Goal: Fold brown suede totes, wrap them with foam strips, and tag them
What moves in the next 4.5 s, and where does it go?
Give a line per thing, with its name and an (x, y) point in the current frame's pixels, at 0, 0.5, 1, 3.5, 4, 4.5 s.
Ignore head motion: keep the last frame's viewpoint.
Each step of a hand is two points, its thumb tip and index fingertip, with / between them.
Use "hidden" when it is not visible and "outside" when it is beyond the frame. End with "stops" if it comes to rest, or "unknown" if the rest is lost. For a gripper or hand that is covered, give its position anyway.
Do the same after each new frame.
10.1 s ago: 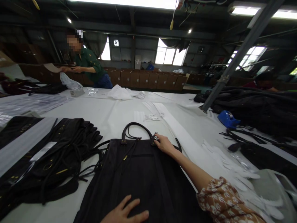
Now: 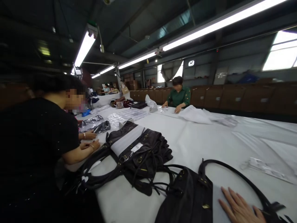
white foam strip: (227, 201) outside outside outside outside outside
right hand: (229, 212)/(219, 200) outside unknown

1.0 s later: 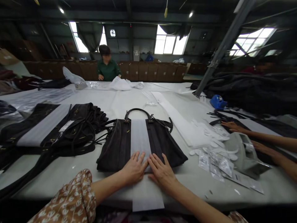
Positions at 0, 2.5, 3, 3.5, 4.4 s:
white foam strip: (142, 158) (145, 129) (142, 143) (139, 158) (139, 159)

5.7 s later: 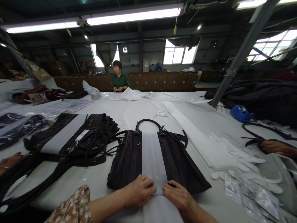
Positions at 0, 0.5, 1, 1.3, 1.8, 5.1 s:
white foam strip: (155, 173) (155, 173) (154, 166) (154, 164) (152, 162) (151, 154)
left hand: (151, 196)/(156, 191) (149, 192)/(149, 195) (146, 193)/(146, 196) (147, 180)/(145, 185) (146, 176)/(145, 181) (155, 183)/(157, 173)
right hand: (170, 197)/(162, 195) (170, 199)/(164, 195) (168, 194)/(163, 191) (166, 185)/(167, 194) (156, 179)/(149, 170) (150, 180)/(144, 170)

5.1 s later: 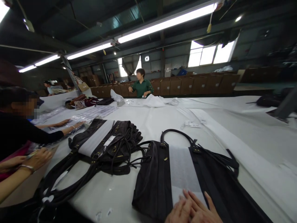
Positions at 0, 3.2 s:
white foam strip: (185, 178) (184, 195)
left hand: outside/(197, 210) outside
right hand: (186, 218)/(177, 199) outside

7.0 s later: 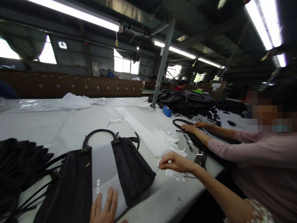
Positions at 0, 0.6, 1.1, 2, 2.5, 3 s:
white foam strip: (107, 178) (105, 177) (105, 177) (106, 173) stops
piece of clear tape: (159, 164) (111, 168) (106, 175) (109, 174) stops
left hand: (120, 215)/(116, 192) (122, 216)/(115, 186) (121, 214)/(114, 184) (121, 217)/(114, 187) (113, 198)/(106, 180) (116, 199)/(105, 182)
right hand: (160, 167)/(160, 169) (116, 172)/(114, 174) (111, 175)/(108, 176) (110, 182)/(109, 181) (108, 191)/(106, 178) (109, 192)/(107, 178)

